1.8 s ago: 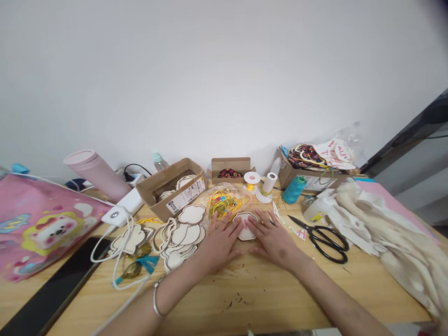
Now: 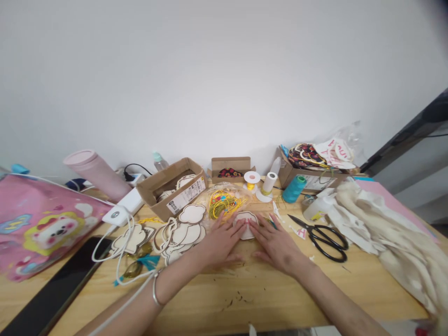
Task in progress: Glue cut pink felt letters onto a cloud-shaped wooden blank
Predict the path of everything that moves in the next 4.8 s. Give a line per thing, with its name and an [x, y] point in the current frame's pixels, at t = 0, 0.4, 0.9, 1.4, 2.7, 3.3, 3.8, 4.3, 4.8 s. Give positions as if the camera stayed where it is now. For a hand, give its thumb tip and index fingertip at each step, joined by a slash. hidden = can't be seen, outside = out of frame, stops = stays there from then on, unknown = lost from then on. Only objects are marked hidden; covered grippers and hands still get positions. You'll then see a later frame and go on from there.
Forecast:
cloud-shaped wooden blank with pink CHI letters: [246, 225] [246, 225] [246, 225] [246, 225] [246, 225] [249, 224] [251, 222] [256, 215] [255, 212]
left hand: [244, 259]/[249, 225] [245, 258]/[249, 226] [248, 257]/[252, 224] [236, 243]/[243, 220] [217, 225]/[219, 222] [216, 229]/[224, 241] [231, 223]/[235, 223] [253, 215]/[255, 210] [254, 213]/[256, 208]
right hand: [252, 253]/[248, 227] [256, 248]/[251, 226] [256, 242]/[250, 224] [251, 242]/[245, 221] [257, 228]/[253, 208] [253, 233]/[247, 216] [249, 240]/[247, 208] [250, 228]/[254, 201] [250, 222]/[254, 198]

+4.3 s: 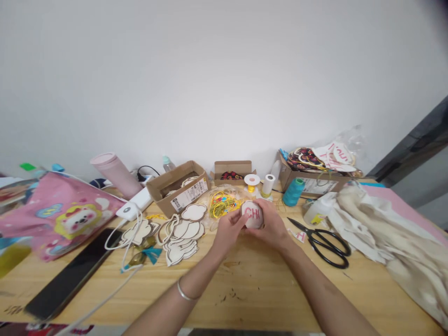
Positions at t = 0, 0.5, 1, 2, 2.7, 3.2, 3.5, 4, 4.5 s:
left hand: [248, 214]/[252, 210] [249, 212]/[252, 208] [246, 209]/[249, 208] [246, 203]/[252, 206] [247, 209]/[249, 207] [253, 211]/[245, 203] [254, 212]/[244, 200] stops
right hand: [247, 227]/[251, 201] [247, 222]/[251, 199] [244, 224]/[248, 200] [247, 223]/[253, 194] [257, 208]/[253, 206] [255, 212]/[252, 201] [255, 212]/[253, 201] [255, 212]/[251, 203] [253, 218]/[250, 204]

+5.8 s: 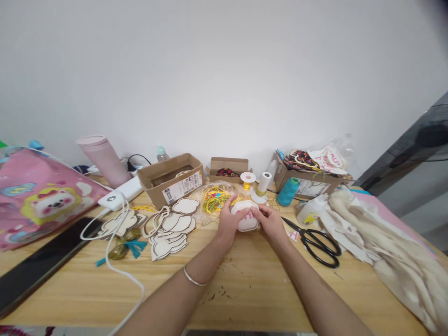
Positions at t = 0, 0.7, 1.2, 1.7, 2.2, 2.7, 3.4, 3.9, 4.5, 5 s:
cloud-shaped wooden blank with pink CHI letters: [246, 216] [249, 213] [250, 209] [252, 207] [254, 206] [253, 208] [258, 210] [258, 212] [253, 206] [255, 207]
left hand: [249, 208]/[237, 193] [256, 215]/[240, 194] [242, 200]/[242, 195] [252, 211]/[241, 198] [249, 212]/[242, 200] [250, 207]/[245, 198] [254, 207]/[251, 200] [254, 209]/[253, 201] [248, 204]/[245, 198] [250, 205]/[247, 198]
right hand: [251, 208]/[247, 209] [257, 204]/[253, 211] [262, 200]/[260, 213] [264, 199]/[262, 211] [265, 199]/[261, 204] [264, 199]/[259, 209] [254, 207]/[264, 190] [254, 209]/[266, 187] [257, 211]/[249, 210] [253, 209]/[245, 207]

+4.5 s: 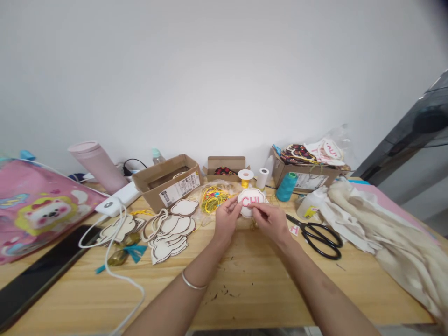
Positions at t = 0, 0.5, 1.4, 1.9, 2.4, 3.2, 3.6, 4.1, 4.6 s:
right hand: [256, 208]/[247, 207] [252, 206]/[244, 204] [255, 201]/[245, 201] [252, 208]/[245, 200] [255, 203]/[247, 200] [257, 201]/[261, 198] [254, 207]/[248, 208] [254, 207]/[249, 209] [255, 205]/[249, 199]

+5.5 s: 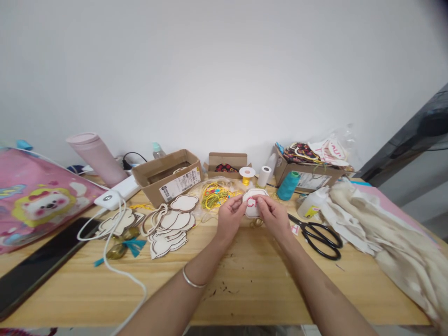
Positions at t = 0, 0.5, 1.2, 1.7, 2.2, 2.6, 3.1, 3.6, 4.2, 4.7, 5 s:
left hand: [250, 201]/[248, 195] [250, 201]/[246, 196] [245, 199]/[243, 193] [246, 199]/[248, 195] [248, 201]/[249, 196] [247, 201]/[247, 196] [246, 200]/[247, 196] [249, 201]/[249, 197] [254, 207]/[255, 200] [257, 212]/[253, 202] [259, 215]/[254, 198]
right hand: [258, 199]/[250, 199] [279, 190]/[276, 186] [258, 198]/[259, 186] [257, 197]/[261, 186] [257, 198]/[263, 186] [255, 202]/[261, 186] [254, 204]/[259, 187] [257, 199]/[261, 187] [255, 200]/[259, 189] [251, 203]/[259, 188] [254, 201]/[263, 186]

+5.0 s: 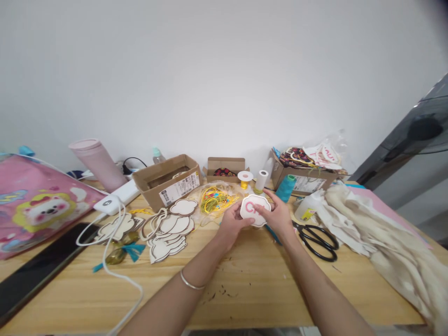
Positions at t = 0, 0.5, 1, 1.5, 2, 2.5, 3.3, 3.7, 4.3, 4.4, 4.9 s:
cloud-shaped wooden blank with pink CHI letters: [255, 210] [256, 209] [255, 211] [256, 210] [257, 207] [255, 204] [255, 203] [248, 199] [248, 200] [250, 201] [252, 202]
large black scissors: [311, 236] [311, 236] [311, 236] [311, 236] [311, 236] [311, 236] [311, 234] [340, 237] [284, 218] [287, 215] [281, 213]
left hand: [257, 218]/[252, 202] [248, 207]/[251, 200] [249, 207]/[249, 204] [234, 202]/[235, 197] [246, 205]/[246, 203] [252, 212]/[250, 205] [248, 208]/[247, 206] [242, 205]/[243, 203] [243, 205]/[243, 203] stops
right hand: [252, 204]/[261, 190] [254, 204]/[262, 187] [252, 206]/[262, 187] [255, 203]/[264, 187] [264, 195]/[265, 186] [253, 212]/[257, 189] [325, 245]/[316, 236] [336, 245]/[331, 227] [282, 218]/[275, 206] [283, 214]/[276, 206] [280, 211]/[273, 205]

